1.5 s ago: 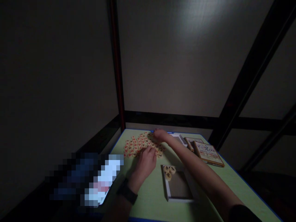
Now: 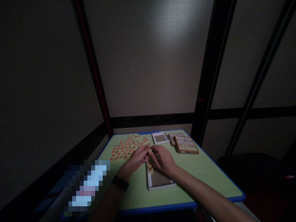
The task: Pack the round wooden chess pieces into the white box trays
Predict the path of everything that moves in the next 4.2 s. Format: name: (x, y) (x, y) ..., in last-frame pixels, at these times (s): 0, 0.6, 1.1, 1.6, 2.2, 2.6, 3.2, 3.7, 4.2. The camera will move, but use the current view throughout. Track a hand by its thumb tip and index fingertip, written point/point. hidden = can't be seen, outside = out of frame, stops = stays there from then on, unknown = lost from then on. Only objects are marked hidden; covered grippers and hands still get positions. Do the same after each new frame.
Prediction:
round wooden chess piece: (151, 152) (151, 151) (151, 150) (152, 151) (156, 151) (156, 168) stops
left hand: (151, 146)/(150, 152) (152, 150)/(152, 150) (150, 145)/(149, 150) (152, 148)/(152, 152) (147, 141)/(148, 148) (148, 149)/(147, 155) (149, 151)/(148, 157) (150, 152)/(148, 157) (144, 147)/(143, 150)
right hand: (152, 154)/(150, 150) (153, 154)/(149, 148) (153, 153)/(151, 146) (152, 155)/(150, 148) (155, 156)/(153, 150) (159, 173)/(155, 170) (159, 173)/(155, 170) (158, 172)/(155, 170) (163, 154)/(158, 151)

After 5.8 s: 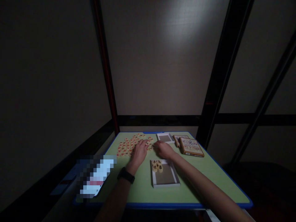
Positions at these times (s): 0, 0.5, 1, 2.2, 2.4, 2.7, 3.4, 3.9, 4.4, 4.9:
round wooden chess piece: (154, 147) (156, 144) (157, 176) (156, 175) (156, 175) (156, 175) hidden hidden hidden hidden
round wooden chess piece: hidden hidden hidden (151, 147) (153, 149) (156, 153) (156, 173) stops
left hand: (147, 145)/(149, 142) (148, 146)/(150, 143) (149, 147)/(150, 143) (152, 149)/(153, 143) (156, 153)/(154, 144) (156, 155)/(158, 148) (149, 151)/(151, 152) (149, 152)/(152, 152) (140, 148)/(143, 142) (142, 149)/(144, 145)
right hand: (158, 149)/(155, 148) (161, 149)/(155, 146) (162, 178)/(155, 180) (163, 152)/(157, 150) (157, 154)/(152, 148) (157, 156)/(155, 152) (154, 183)/(156, 176) (151, 183)/(153, 174) (166, 172)/(158, 161) (166, 173)/(157, 163)

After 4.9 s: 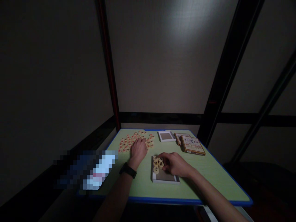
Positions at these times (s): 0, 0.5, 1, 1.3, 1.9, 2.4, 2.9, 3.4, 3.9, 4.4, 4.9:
round wooden chess piece: hidden hidden hidden hidden (146, 147) (152, 145) (154, 143) (151, 142) (151, 142) (151, 142) (162, 156)
left hand: (143, 145)/(145, 142) (143, 143)/(144, 143) (149, 151)/(144, 145) (144, 154)/(142, 149) (143, 152)/(143, 150) (147, 148)/(147, 149) (150, 143)/(150, 140) (149, 138)/(151, 140) (150, 139)/(150, 140) (151, 140)/(150, 139) (152, 143)/(154, 146)
right hand: (166, 169)/(158, 159) (164, 157)/(161, 152) (166, 154)/(163, 151) (166, 152)/(162, 149) (148, 152)/(146, 151) (153, 148)/(153, 149) (156, 146)/(152, 144) (152, 144)/(149, 141) (152, 144)/(149, 141) (152, 145)/(149, 141) (162, 159)/(158, 155)

